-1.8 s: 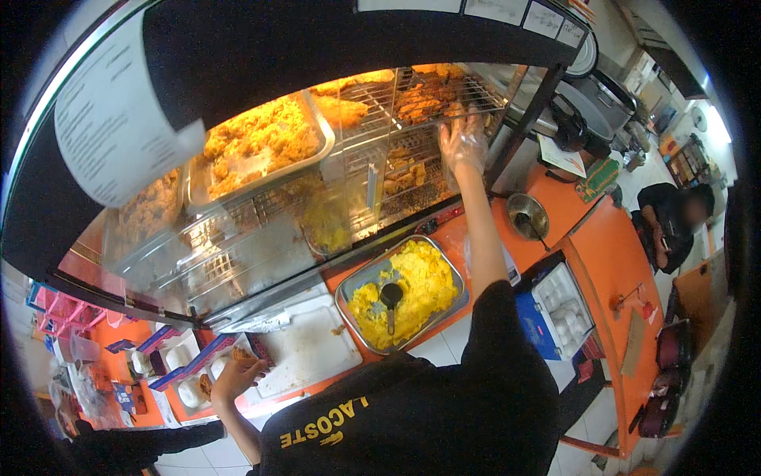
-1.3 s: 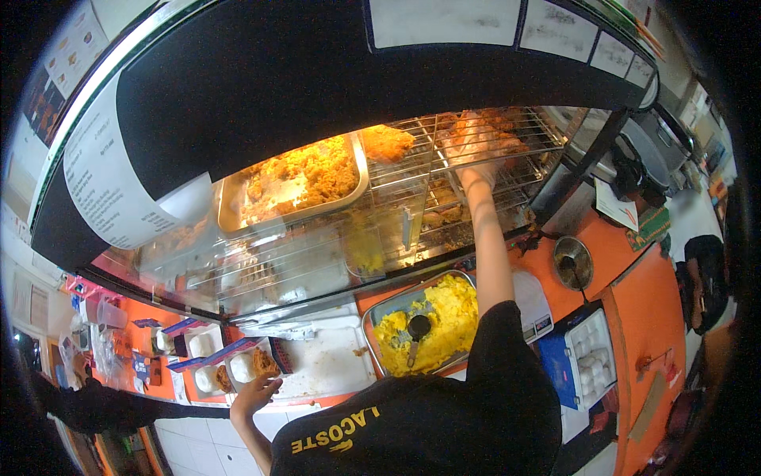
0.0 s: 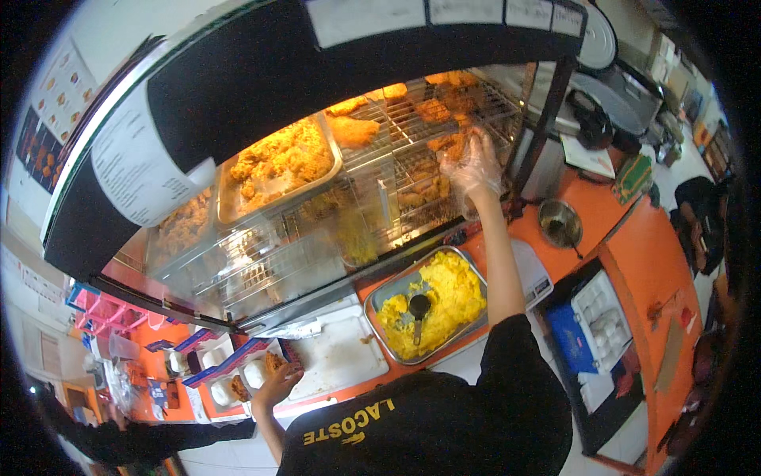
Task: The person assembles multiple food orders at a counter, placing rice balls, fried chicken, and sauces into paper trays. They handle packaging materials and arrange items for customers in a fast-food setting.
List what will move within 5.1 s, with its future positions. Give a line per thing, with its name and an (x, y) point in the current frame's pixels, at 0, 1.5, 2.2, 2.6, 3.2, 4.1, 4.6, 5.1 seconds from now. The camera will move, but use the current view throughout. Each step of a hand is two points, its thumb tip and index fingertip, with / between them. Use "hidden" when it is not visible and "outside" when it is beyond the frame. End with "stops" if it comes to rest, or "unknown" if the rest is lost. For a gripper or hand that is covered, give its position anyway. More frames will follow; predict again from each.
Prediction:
white paper order receipt: (140, 161) (140, 161) (140, 161) (140, 161) (140, 161) (140, 161) (145, 271) (201, 378)
fried chicken piece: (452, 144) (336, 343) (231, 354) (234, 352) (186, 315) (214, 322) stops
fried chicken piece: hidden (309, 371) (220, 353) stops
left hand: (302, 375)/(297, 369) (239, 376)/(229, 360) (243, 385)/(236, 367) (241, 383)/(237, 367) (183, 351)/(179, 342) (164, 347)/(163, 329) (152, 297)/(120, 260) (205, 383)/(192, 375)
right hand: (442, 156)/(463, 129) (331, 377)/(331, 347) (221, 353)/(220, 342) (240, 365)/(224, 357) (181, 330)/(174, 310) (241, 395)/(239, 377) (311, 428)/(304, 410) (285, 436)/(276, 419)

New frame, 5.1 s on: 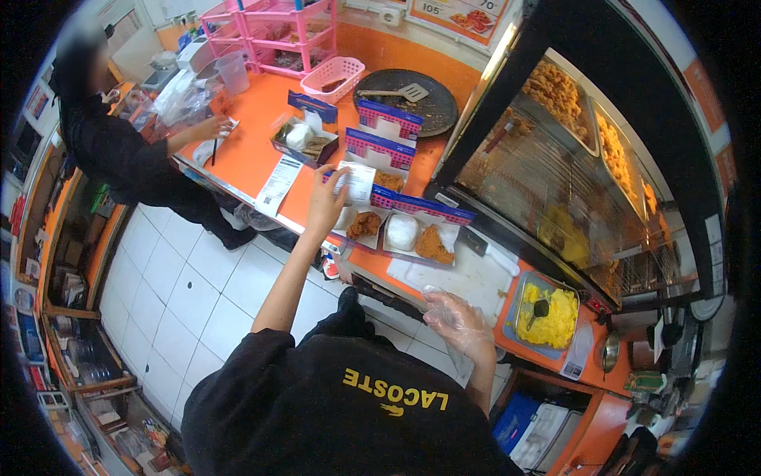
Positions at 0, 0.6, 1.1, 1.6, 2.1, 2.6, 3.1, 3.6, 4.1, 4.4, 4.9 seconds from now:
bunch of orange sauce packets: hidden hidden (306, 41) (310, 45) (311, 43) (307, 40) (270, 59) (304, 122) (318, 114) (323, 117) (303, 119)
orange sauce packet: hidden hidden hidden hidden hidden hidden hidden (410, 118) (396, 126) (387, 131) (374, 138)
left hand: (346, 187)/(342, 168) (291, 139)/(284, 124) (284, 40)/(278, 36) (311, 47)/(304, 45) (310, 54)/(312, 49) (308, 46)/(310, 42) (259, 68)/(276, 64) (298, 123)/(313, 124) (327, 135)/(332, 119) (336, 143)/(340, 121) (308, 136)/(306, 123)
right hand: (429, 320)/(432, 297) (404, 252)/(409, 229) (337, 163)/(355, 155) (352, 151)/(369, 146) (344, 153)/(357, 142) (336, 181)/(351, 164) (306, 106)/(320, 91) (395, 104)/(402, 103) (336, 120)/(351, 110) (341, 123)/(354, 112) (375, 130)/(385, 134)

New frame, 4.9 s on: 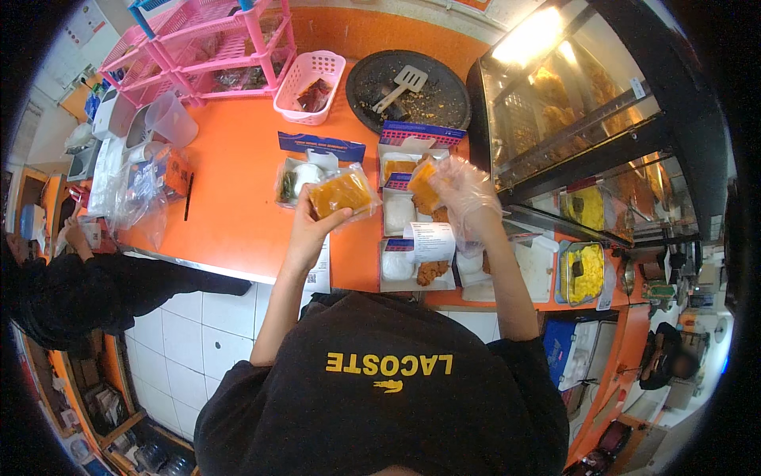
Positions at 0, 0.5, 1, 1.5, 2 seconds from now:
bunch of orange sauce packets: (341, 194) (426, 214) (464, 250) (387, 218) (505, 261)
orange sauce packet: (424, 182) (429, 196) (434, 210) stops
orange sauce packet: hidden hidden (523, 255) (437, 272) (437, 272)
left hand: (351, 210)/(332, 187) (432, 232)/(415, 199) (464, 266)/(455, 235) (366, 220)/(355, 200) (492, 270)/(502, 253)
right hand: (431, 175)/(436, 173) (440, 232)/(455, 217) (518, 249)/(518, 249) (453, 269)/(457, 266) (490, 279)/(520, 257)

